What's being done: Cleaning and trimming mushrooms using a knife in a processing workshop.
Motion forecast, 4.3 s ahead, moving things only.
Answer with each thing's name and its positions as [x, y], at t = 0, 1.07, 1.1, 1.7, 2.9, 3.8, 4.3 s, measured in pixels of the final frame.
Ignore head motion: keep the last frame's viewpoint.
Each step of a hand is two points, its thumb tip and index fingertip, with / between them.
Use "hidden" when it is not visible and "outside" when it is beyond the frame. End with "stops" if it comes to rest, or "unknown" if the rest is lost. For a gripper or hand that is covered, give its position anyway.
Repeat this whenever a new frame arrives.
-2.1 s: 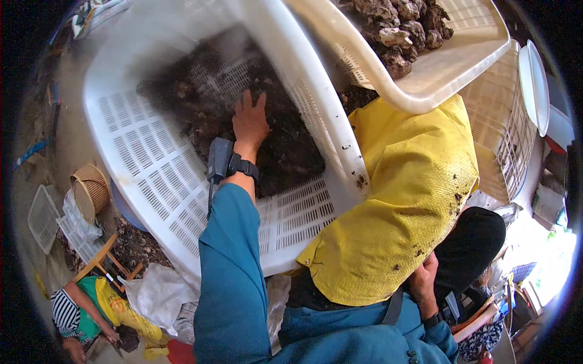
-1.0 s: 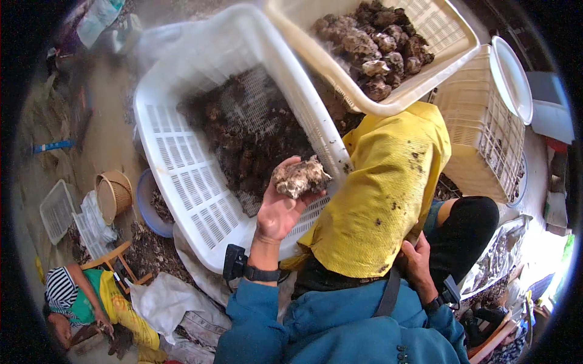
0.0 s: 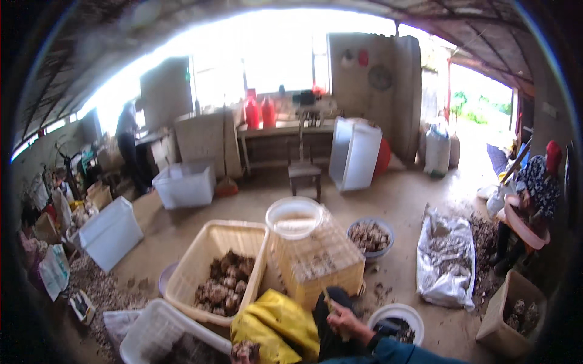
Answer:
right hand: [329, 319]/[326, 301] [331, 316]/[329, 299] [332, 317]/[330, 300] [330, 317]/[329, 299] [339, 315]/[337, 295] [334, 319]/[332, 300] [321, 324]/[321, 305]

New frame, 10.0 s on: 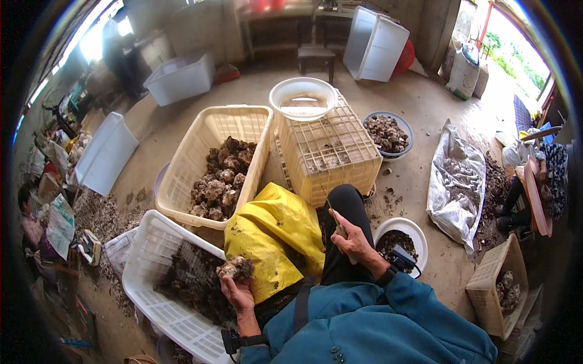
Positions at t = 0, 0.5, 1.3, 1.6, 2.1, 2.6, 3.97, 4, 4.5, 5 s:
knife: [338, 226] [336, 231] [335, 231] [335, 231] [334, 231] [332, 231] [321, 230] stops
right hand: [334, 236]/[334, 209] [333, 240]/[332, 210] [332, 241]/[330, 211] [332, 242]/[330, 212] [331, 243]/[329, 212] [331, 245]/[328, 213] [325, 250]/[322, 219] stops

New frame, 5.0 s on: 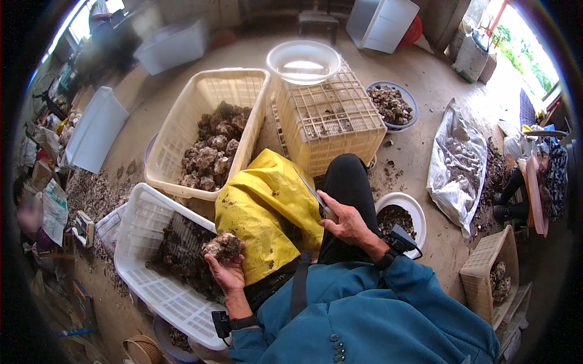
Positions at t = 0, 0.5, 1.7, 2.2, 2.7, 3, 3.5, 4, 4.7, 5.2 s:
knife: [321, 202] [318, 203] [313, 206] [312, 206] [307, 212] [303, 219] [300, 224] [298, 227] stops
right hand: [325, 224]/[322, 191] [324, 225]/[320, 194] [321, 230]/[316, 197] [321, 229]/[316, 199] [318, 233]/[311, 203] [314, 239]/[305, 211] [313, 244]/[302, 216] [311, 245]/[301, 219] stops

